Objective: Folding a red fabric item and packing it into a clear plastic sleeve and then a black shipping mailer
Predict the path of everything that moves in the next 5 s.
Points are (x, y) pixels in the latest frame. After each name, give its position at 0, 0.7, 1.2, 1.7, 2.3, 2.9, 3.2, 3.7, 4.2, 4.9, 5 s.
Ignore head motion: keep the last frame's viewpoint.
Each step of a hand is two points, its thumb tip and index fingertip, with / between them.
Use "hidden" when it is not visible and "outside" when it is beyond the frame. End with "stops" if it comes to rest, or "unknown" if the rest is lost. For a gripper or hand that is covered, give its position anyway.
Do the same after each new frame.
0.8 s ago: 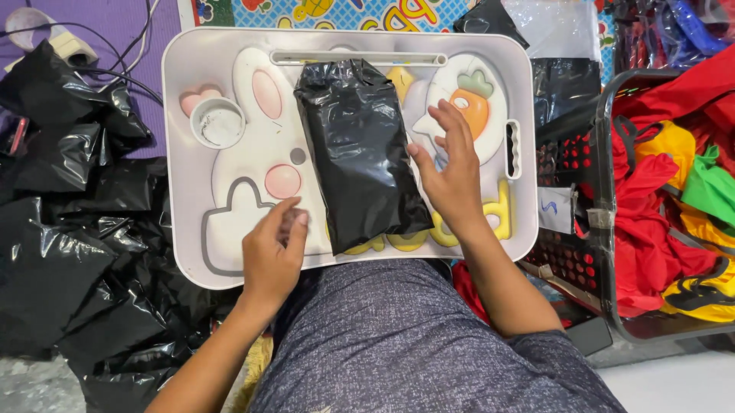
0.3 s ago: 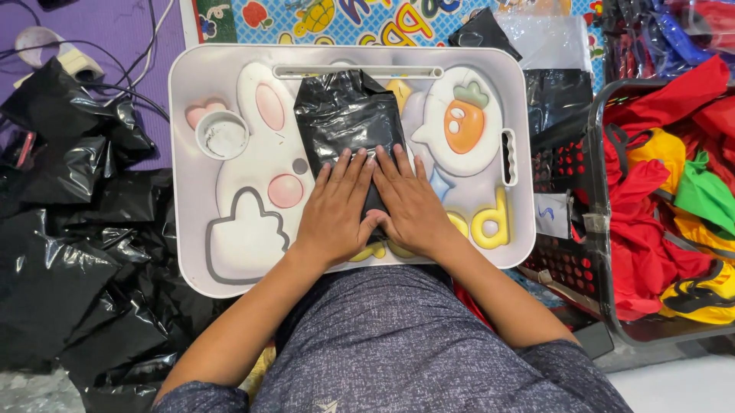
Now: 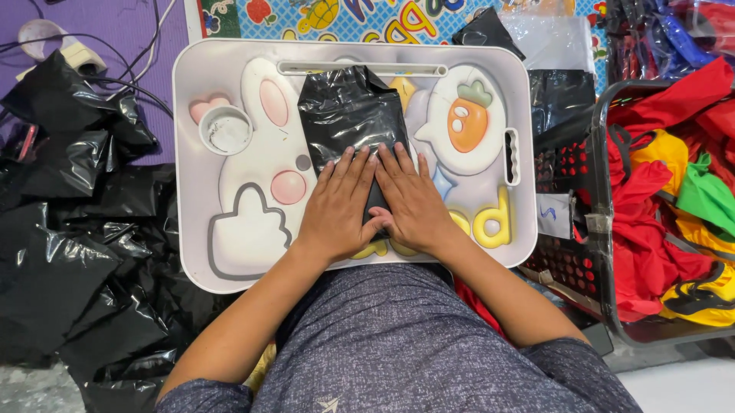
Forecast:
black plastic shipping mailer: (359, 158) (358, 155) (360, 158) (360, 157) (366, 169) (362, 130) (363, 125) (365, 132) (361, 133) (367, 144) (369, 144)
left hand: (393, 220)/(374, 159) (379, 206)/(372, 170) (379, 207)/(374, 164) (377, 207)/(370, 170) (346, 266)/(356, 193) (335, 162)/(324, 153) (342, 144)/(317, 118) (346, 141)/(312, 114) (307, 135)/(310, 122) (325, 161)/(325, 167) (325, 161)/(324, 165)
right hand: (368, 212)/(374, 162) (379, 218)/(373, 174) (377, 218)/(372, 170) (378, 237)/(372, 174) (401, 229)/(384, 185) (406, 166)/(407, 142) (405, 148)/(411, 124) (385, 142)/(404, 96) (366, 154)/(386, 110) (377, 159)/(386, 121) (378, 158)/(388, 122)

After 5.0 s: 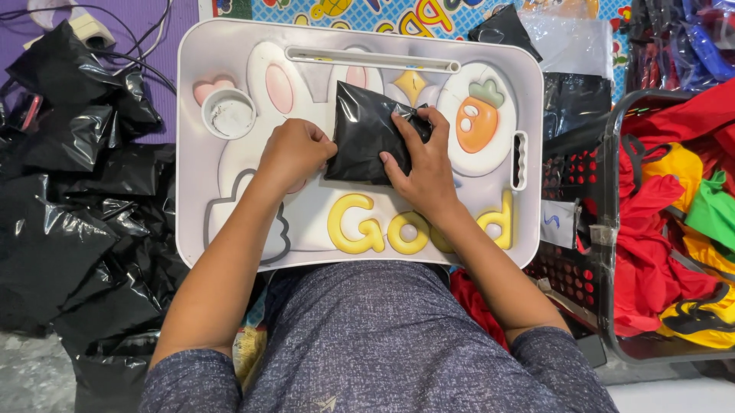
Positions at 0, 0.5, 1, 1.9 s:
left hand: (329, 151)/(328, 156) (383, 138)/(376, 102) (385, 142)/(383, 106) (349, 144)/(316, 124)

